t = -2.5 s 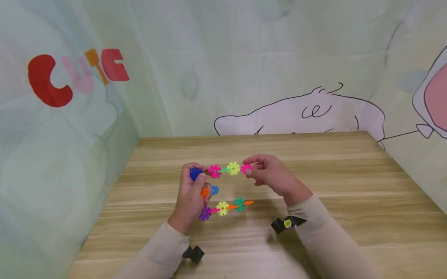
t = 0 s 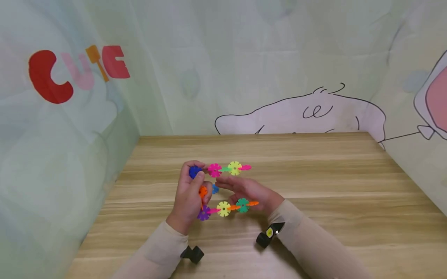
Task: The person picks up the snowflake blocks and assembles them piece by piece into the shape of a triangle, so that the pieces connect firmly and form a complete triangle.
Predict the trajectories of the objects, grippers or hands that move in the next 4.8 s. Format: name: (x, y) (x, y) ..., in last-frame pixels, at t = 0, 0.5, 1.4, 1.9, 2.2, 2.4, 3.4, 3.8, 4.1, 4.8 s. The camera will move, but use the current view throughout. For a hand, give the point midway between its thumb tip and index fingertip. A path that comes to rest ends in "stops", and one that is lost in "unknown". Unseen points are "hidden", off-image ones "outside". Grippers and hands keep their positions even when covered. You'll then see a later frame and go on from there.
multicolored snowflake block assembly: (219, 188) (218, 188) (218, 187) (216, 186) (215, 185) (216, 185) (217, 186) (219, 188) (211, 178) (219, 177)
light blue snowflake block: (215, 188) (217, 189) (248, 195) (247, 178) (252, 161) (252, 161) (251, 161) (252, 161) (237, 149) (247, 151)
pink snowflake block: (246, 168) (245, 167) (244, 167) (241, 165) (240, 164) (240, 163) (241, 164) (243, 165) (229, 153) (238, 156)
left hand: (195, 167) (195, 167) (195, 166) (193, 166) (192, 166) (192, 166) (194, 166) (197, 169) (184, 164) (193, 167)
right hand: (213, 177) (217, 183) (242, 194) (238, 177) (243, 159) (243, 159) (242, 160) (243, 161) (234, 164) (236, 157)

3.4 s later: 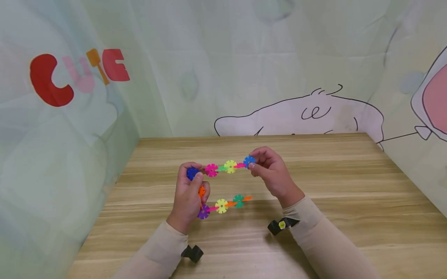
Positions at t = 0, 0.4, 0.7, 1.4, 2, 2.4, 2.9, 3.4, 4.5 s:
multicolored snowflake block assembly: (216, 187) (218, 189) (211, 179) (218, 178) (223, 180) (223, 180) (233, 181) (230, 173) (247, 193)
light blue snowflake block: (249, 162) (251, 162) (236, 150) (245, 152) (251, 155) (251, 155) (251, 149) (232, 140) (244, 170)
pink snowflake block: (240, 165) (242, 166) (227, 154) (237, 157) (243, 159) (243, 160) (245, 155) (228, 148) (242, 175)
left hand: (193, 167) (196, 170) (183, 165) (192, 168) (199, 172) (199, 172) (211, 175) (207, 171) (228, 199)
right hand: (241, 161) (242, 162) (233, 165) (235, 158) (235, 157) (236, 158) (241, 150) (235, 167) (252, 198)

